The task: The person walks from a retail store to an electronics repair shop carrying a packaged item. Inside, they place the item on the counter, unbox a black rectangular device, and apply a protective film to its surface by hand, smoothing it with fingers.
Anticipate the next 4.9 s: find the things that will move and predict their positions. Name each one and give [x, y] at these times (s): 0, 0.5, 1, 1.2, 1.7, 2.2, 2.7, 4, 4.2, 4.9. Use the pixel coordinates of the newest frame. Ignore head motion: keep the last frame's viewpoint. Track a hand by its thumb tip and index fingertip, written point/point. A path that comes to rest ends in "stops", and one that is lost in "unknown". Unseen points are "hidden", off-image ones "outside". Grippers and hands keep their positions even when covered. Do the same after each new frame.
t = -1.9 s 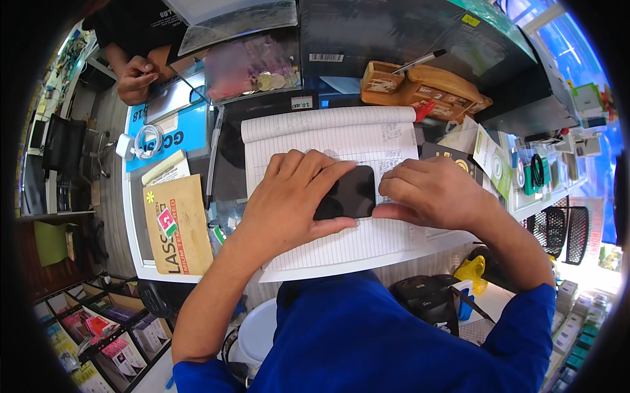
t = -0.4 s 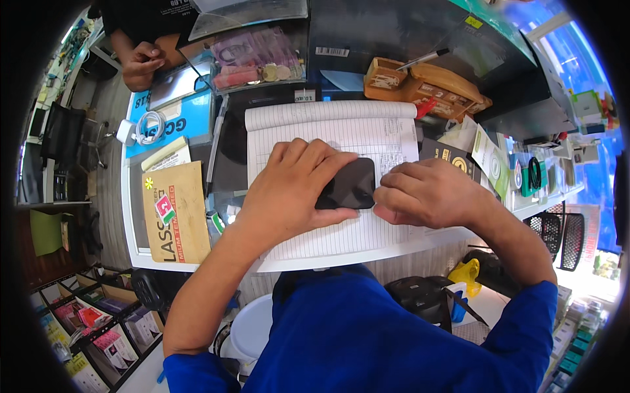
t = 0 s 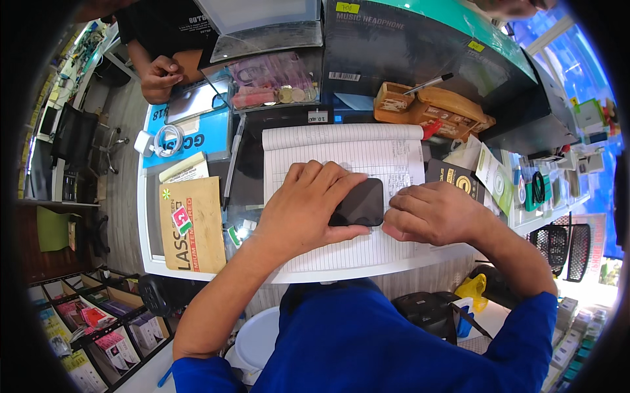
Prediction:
small thin pry blade: hidden hidden [379, 227] [379, 226] [378, 224] hidden hidden [394, 180] stops
left hand: [360, 231]/[362, 177] [362, 230]/[363, 178] [362, 229]/[363, 178] [363, 230]/[364, 177] [363, 231]/[362, 176] [357, 230]/[359, 177] [353, 229]/[357, 177] [351, 229]/[355, 169] stops
right hand: [395, 229]/[398, 216] [396, 228]/[397, 215] [392, 223]/[393, 210] [396, 224]/[392, 211] [397, 224]/[389, 213] [392, 209]/[395, 200] [387, 193]/[389, 183] [373, 187]/[379, 187] stops

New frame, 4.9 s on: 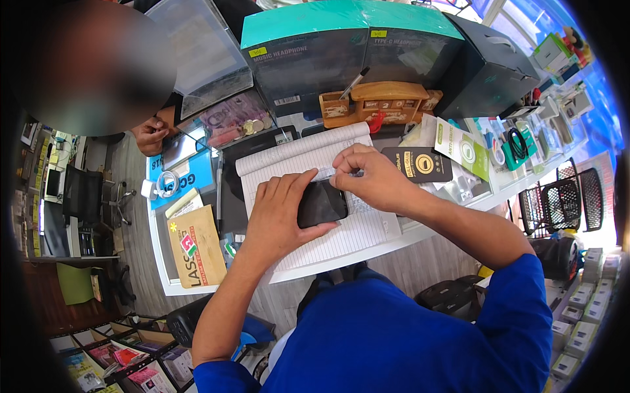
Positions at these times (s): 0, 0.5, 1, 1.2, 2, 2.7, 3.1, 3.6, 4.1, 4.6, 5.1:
tinted glass screen protector: [315, 204] [306, 206] [305, 206] [305, 205] [302, 207] [295, 208] [284, 197] [156, 244] [123, 280] [125, 202] [126, 145]
small thin pry blade: [354, 174] hidden hidden hidden hidden hidden hidden [291, 149] [314, 167] [333, 183] [358, 182]
left hand: [328, 228]/[315, 173] [306, 234]/[287, 177] [308, 235]/[289, 179] [308, 233]/[288, 179] [308, 233]/[290, 180] [308, 235]/[289, 177] [281, 239]/[252, 176] [168, 286]/[138, 249] [125, 303]/[147, 272] [145, 213]/[120, 199] [144, 177]/[112, 159]
right hand: [336, 183]/[343, 183] [336, 183]/[343, 185] [332, 184]/[344, 188] [332, 197]/[351, 196] [325, 195]/[349, 202] [320, 196]/[341, 200] [303, 170]/[333, 177] [254, 170]/[280, 167] [308, 173]/[320, 182] [333, 185]/[345, 193] [357, 188]/[361, 191]

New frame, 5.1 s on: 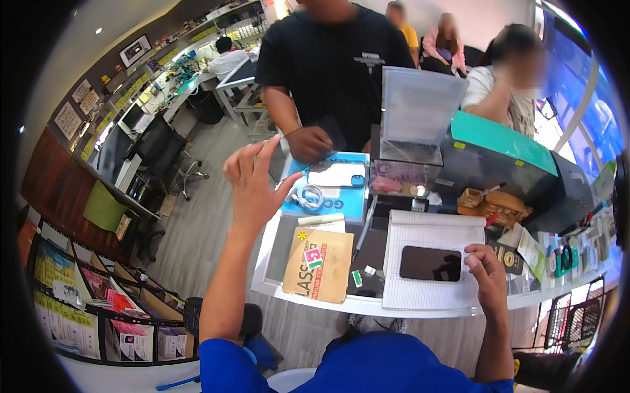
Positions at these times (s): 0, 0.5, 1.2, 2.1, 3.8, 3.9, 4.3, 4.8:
tinted glass screen protector: [313, 143] [338, 169] [336, 171] [336, 171] hidden hidden hidden hidden
small thin pry blade: [470, 257] [465, 261] hidden [365, 267] hidden hidden hidden hidden
left hand: [298, 178]/[278, 144] [335, 186]/[315, 160] [259, 287]/[263, 282] [355, 272]/[354, 262] [79, 364]/[106, 389] unknown
right hand: [469, 261]/[468, 265] [467, 267]/[465, 269] [467, 258]/[466, 255] [374, 271]/[370, 263] [237, 303]/[235, 296] [217, 290]/[216, 284] [220, 245]/[225, 244] [190, 162]/[194, 163]

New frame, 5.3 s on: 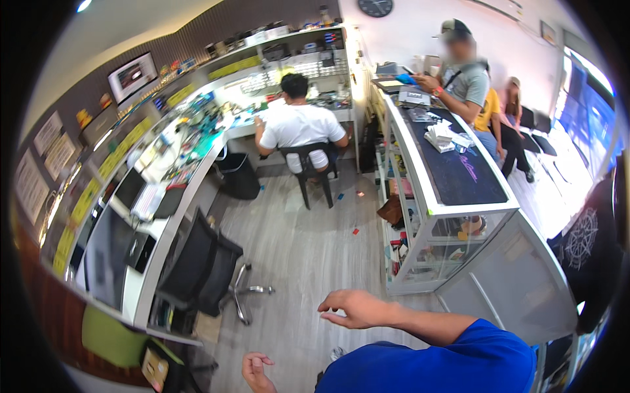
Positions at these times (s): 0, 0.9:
left hand: [254, 359]/[263, 358] [306, 153]/[308, 151]
right hand: [327, 317]/[324, 310] [348, 144]/[349, 145]

